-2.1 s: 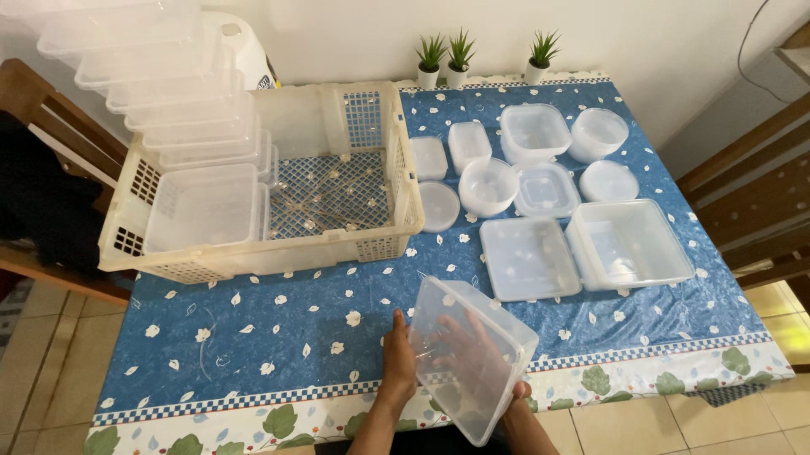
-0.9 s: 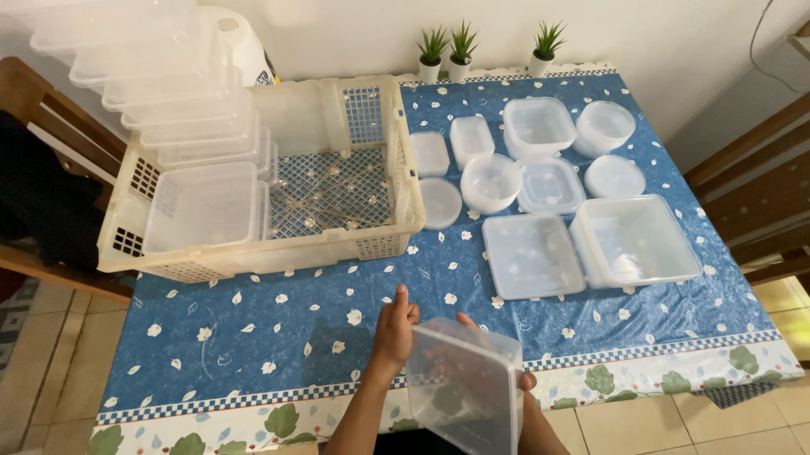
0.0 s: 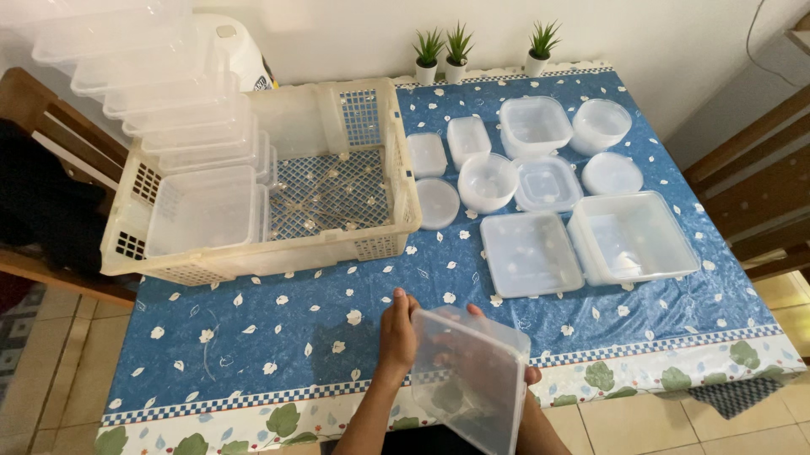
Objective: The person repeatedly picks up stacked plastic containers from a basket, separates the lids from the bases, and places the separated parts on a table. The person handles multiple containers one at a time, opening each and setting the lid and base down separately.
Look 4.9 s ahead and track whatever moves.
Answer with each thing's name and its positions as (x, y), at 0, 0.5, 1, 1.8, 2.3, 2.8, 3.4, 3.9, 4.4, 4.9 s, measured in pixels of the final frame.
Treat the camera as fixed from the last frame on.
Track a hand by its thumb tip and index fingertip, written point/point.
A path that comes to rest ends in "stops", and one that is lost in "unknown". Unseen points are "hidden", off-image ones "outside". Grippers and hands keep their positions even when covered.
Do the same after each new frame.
clear square container base: (472, 370) (475, 371) (481, 368) (484, 359) (504, 338) (711, 259) (650, 235) (640, 236) stops
clear square lid: (466, 382) (469, 382) (477, 377) (467, 368) (392, 366) (397, 332) (395, 322) (394, 318) (396, 321) (428, 348)
left hand: (393, 291)/(411, 325) (401, 304)/(422, 338) (405, 308)/(416, 344) (390, 314)/(412, 343) (323, 326)/(358, 347) (325, 335)/(357, 327) (324, 334)/(351, 355) (330, 333)/(359, 336) (332, 335)/(362, 327) (367, 377)/(372, 376)
right hand: (536, 375)/(467, 308) (533, 376)/(469, 306) (541, 377)/(479, 303) (546, 371)/(486, 293) (564, 368)/(535, 287) (730, 299)/(740, 251) (673, 280)/(711, 257) (650, 270)/(688, 246) (644, 290)/(672, 277) (491, 363)/(502, 326)

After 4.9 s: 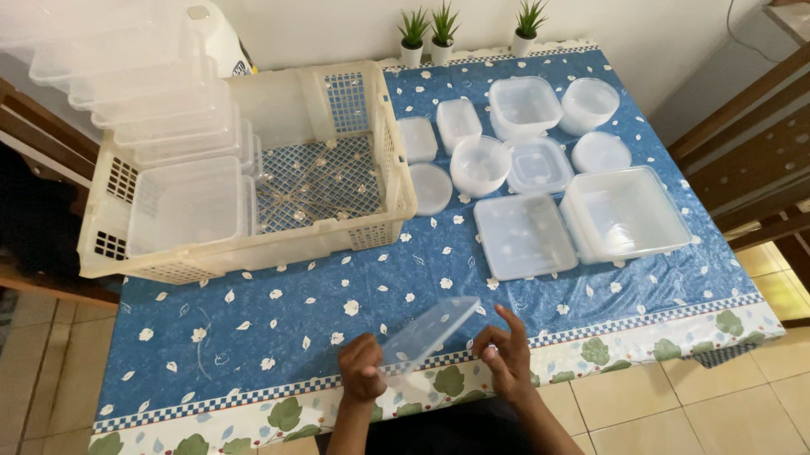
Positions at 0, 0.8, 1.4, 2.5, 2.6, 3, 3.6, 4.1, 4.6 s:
clear square lid: (424, 336) (516, 254) (526, 239) stops
clear square container base: (186, 210) (186, 210) (186, 210) (185, 214) (189, 209) (271, 185) (500, 277) (488, 317) (471, 327)
clear square lid: (184, 205) (184, 205) (184, 205) (183, 207) (187, 202) (262, 172) (488, 275) (475, 317) (450, 332)
left hand: (365, 367)/(369, 367) (398, 363)/(394, 345) (401, 355)/(397, 344) (242, 227)/(224, 216) (253, 220)/(228, 211) (296, 193)/(276, 187) (461, 357)/(451, 359) (456, 381)/(445, 372) (430, 262)/(434, 271)
right hand: (487, 348)/(497, 311) (517, 301)/(524, 281) (523, 284)/(529, 270) (532, 284)/(534, 280) (532, 283)/(534, 280) (534, 284)/(535, 281) (523, 316)/(532, 278) (546, 307)/(485, 260) (495, 312)/(456, 277)

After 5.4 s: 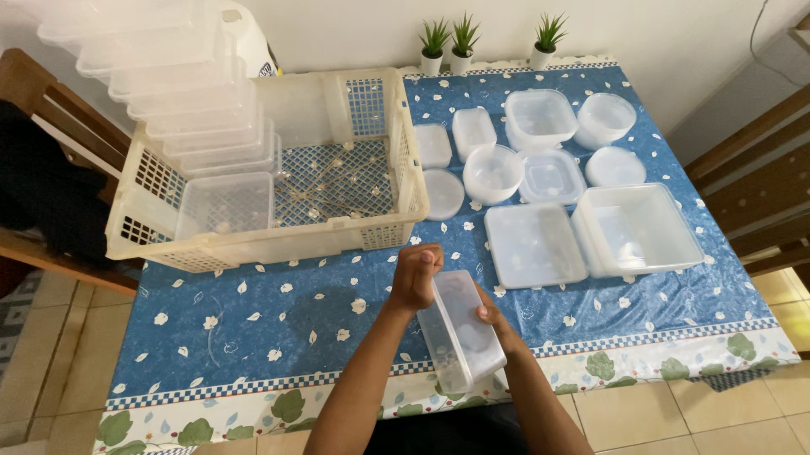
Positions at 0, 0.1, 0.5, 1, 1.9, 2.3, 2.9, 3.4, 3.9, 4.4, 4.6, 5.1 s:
clear square container base: (466, 329) (466, 328) (472, 328) (478, 326) (482, 334) (485, 330) (496, 313) (476, 320) (469, 348) (470, 353) (478, 353) (482, 347)
clear square lid: (443, 334) (443, 333) (449, 331) (453, 332) (468, 337) (472, 333) (473, 308) (466, 321) (457, 357) (455, 360) (450, 362) (443, 361)
left hand: (428, 249)/(425, 272) (424, 249)/(424, 272) (423, 243)/(428, 271) (412, 243)/(420, 275) (420, 254)/(422, 289) (415, 254)/(421, 285) (419, 277)/(440, 294) (404, 255)/(411, 277) (417, 255)/(418, 279) (411, 251)/(409, 287) (400, 252)/(408, 284) (407, 258)/(423, 294)
right hand: (480, 311)/(454, 280) (481, 311)/(454, 280) (488, 313)/(458, 280) (493, 314)/(460, 281) (517, 317)/(469, 281) (527, 317)/(479, 276) (521, 333)/(522, 254) (558, 325)/(474, 279) (511, 345)/(466, 282) (512, 351)/(464, 287) (513, 348)/(466, 285) (526, 350)/(475, 279)

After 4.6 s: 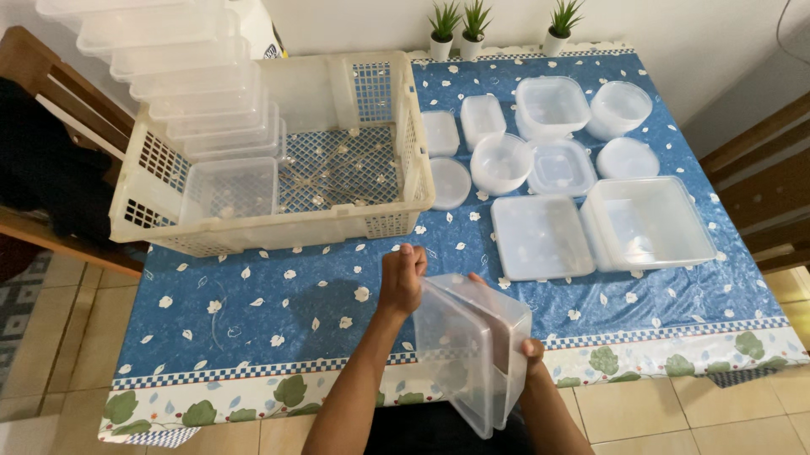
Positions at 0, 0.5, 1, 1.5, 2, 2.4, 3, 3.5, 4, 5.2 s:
clear square container base: (481, 348) (486, 342) (500, 336) (576, 307) (783, 236) (681, 212) (683, 201) (669, 210) (660, 215) (657, 218)
clear square lid: (453, 356) (446, 355) (442, 333) (433, 329) (439, 311) (440, 310) (441, 309) (441, 309) (442, 311) (544, 232)
left hand: (404, 244)/(411, 277) (411, 250)/(426, 287) (374, 247)/(399, 275) (363, 260)/(383, 290) (364, 263)/(383, 293) (363, 263)/(384, 294) (361, 264)/(382, 294) (360, 264)/(382, 295) (361, 266)/(383, 296) (369, 272)/(397, 291)
right hand: (517, 345)/(470, 278) (531, 346)/(479, 273) (558, 346)/(500, 264) (648, 324)/(614, 246) outside (747, 238)/(769, 229) (697, 250)/(725, 211) (698, 254)/(705, 240) (661, 248)/(680, 227) (572, 277)/(565, 264)

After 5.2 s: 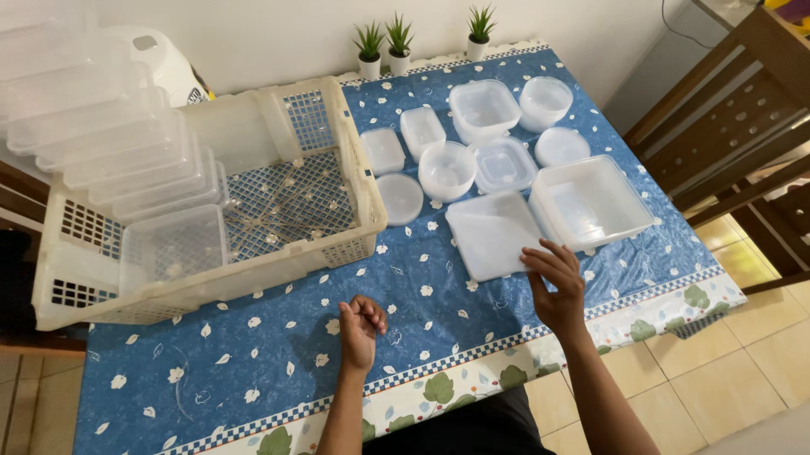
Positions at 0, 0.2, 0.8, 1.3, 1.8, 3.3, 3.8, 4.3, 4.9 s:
clear plastic container base: (175, 253) (175, 253) (175, 253) (175, 253) (175, 253) (178, 253) (181, 253) (226, 236) (362, 191)
clear plastic lid: (172, 249) (172, 249) (172, 249) (172, 249) (172, 249) (175, 250) (178, 250) (222, 231) (335, 186)
left hand: (337, 302)/(368, 315) (336, 303)/(368, 316) (337, 304)/(369, 317) (369, 303)/(381, 325) (300, 257)/(301, 270) (229, 254)/(227, 243) (248, 265)/(237, 244) (268, 231)/(263, 227) (326, 239)/(316, 213)
right hand: (530, 271)/(522, 260) (526, 278)/(514, 265) (504, 274)/(504, 269) (499, 276)/(507, 267) (479, 292)/(504, 261) (488, 282)/(508, 260) (495, 278)/(510, 265) (499, 276)/(509, 267) (506, 281)/(511, 278)

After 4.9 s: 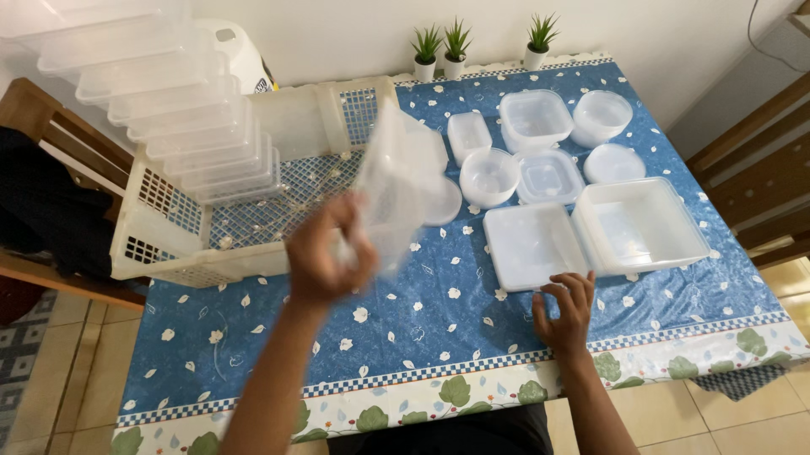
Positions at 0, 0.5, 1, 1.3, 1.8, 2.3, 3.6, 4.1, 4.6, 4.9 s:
clear plastic container base: (401, 187) (483, 315) (474, 339) (464, 364) (464, 381) (463, 379) (479, 377) (476, 379) (477, 379) (490, 367)
clear plastic lid: (377, 181) (457, 313) (448, 342) (442, 369) (444, 394) (442, 393) (460, 392) (457, 393) (454, 389) (439, 391)
left hand: (364, 229)/(357, 204) (452, 374)/(450, 352) (454, 378)/(441, 333) (471, 374)/(440, 373) (463, 408)/(434, 397) (446, 405)/(433, 389) (399, 308)/(405, 328) (386, 312)/(396, 327) (378, 285)/(400, 322) (353, 288)/(384, 319)
right hand: (538, 294)/(544, 291) (489, 390)/(524, 277) (488, 380)/(495, 287) (492, 398)/(473, 300) (496, 398)/(456, 314) (500, 397)/(450, 322) (541, 399)/(478, 343) (529, 403)/(464, 329) (535, 412)/(469, 323) (541, 413)/(481, 317)

